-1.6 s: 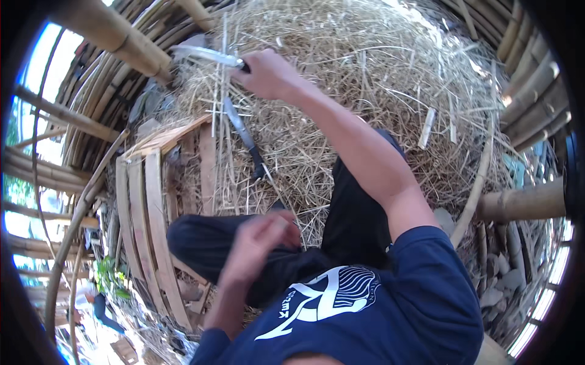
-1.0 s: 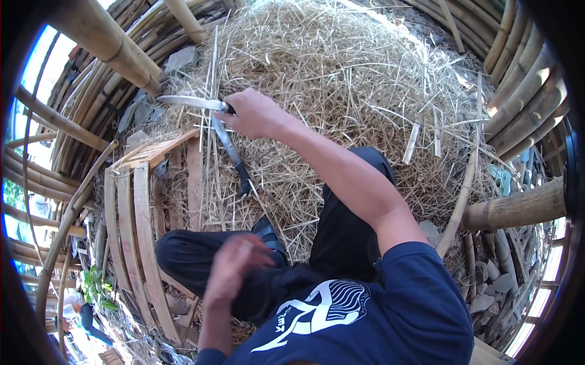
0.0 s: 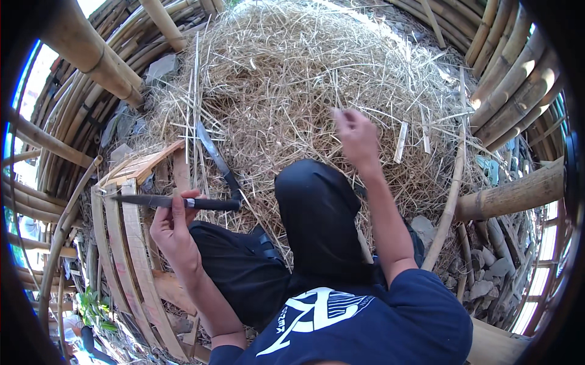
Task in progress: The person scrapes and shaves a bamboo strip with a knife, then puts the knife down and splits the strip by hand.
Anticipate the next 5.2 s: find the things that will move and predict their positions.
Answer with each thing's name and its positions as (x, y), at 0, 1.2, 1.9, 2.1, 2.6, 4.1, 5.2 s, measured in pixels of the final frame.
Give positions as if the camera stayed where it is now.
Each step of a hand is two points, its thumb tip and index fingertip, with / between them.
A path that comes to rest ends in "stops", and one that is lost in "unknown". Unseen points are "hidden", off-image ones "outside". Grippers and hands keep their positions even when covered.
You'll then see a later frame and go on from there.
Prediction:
small black-handled knife: (178, 202) (191, 198) (194, 197) (198, 194) (204, 191) (187, 206) (180, 212)
long bamboo strip: (424, 128) (424, 128) (424, 128) (424, 128) (434, 123) (509, 91) hidden
short flat bamboo piece: (400, 142) (413, 135) (399, 121) (407, 132) (399, 157) stops
left hand: (174, 195)/(185, 191) (194, 189)/(203, 188) (198, 186)/(208, 185) (201, 184)/(211, 183) (205, 185)/(211, 184) (199, 189)/(209, 188) (197, 191)/(207, 190)
right hand: (338, 115)/(339, 121) (406, 145)/(405, 148) (392, 128)/(396, 125) (398, 141)/(402, 136) (432, 134)/(434, 143) (527, 131)/(516, 123) (523, 109)/(508, 104)

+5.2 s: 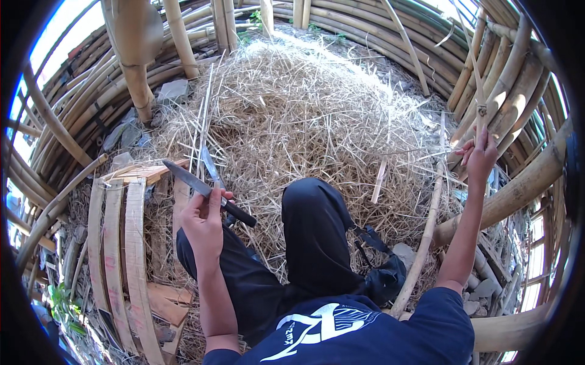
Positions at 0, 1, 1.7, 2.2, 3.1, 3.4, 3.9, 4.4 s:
small black-handled knife: (210, 193) (207, 192) (190, 207) (174, 189) (216, 215) stops
long bamboo strip: (477, 78) (384, 99) (305, 138) (278, 151) (247, 174) (248, 167) (232, 150) (214, 163)
left hand: (215, 188)/(223, 191) (217, 190)/(222, 190) (203, 205)/(208, 205) (178, 198)/(172, 199) (237, 167)/(232, 172) (252, 152)/(253, 162) (241, 140)/(241, 147) (219, 156)/(225, 158)
right hand: (483, 129)/(471, 129) (430, 138)/(419, 141) (356, 179)/(355, 182) (292, 222)/(301, 214) (246, 254)/(258, 245) (247, 267)/(248, 260) (242, 267)/(244, 252) (258, 208)/(264, 211)

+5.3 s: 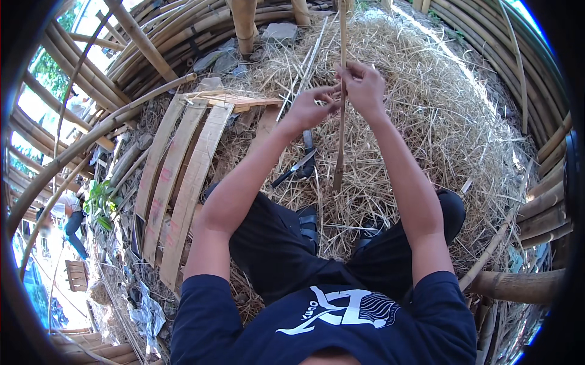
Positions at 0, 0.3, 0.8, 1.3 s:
left hand: (341, 105)/(335, 92) (331, 47)/(313, 31) (337, 15)/(344, 22) (345, 21)/(350, 27)
right hand: (338, 69)/(339, 71) (331, 99)/(330, 91) (321, 128)/(327, 122) (303, 173)/(318, 169)

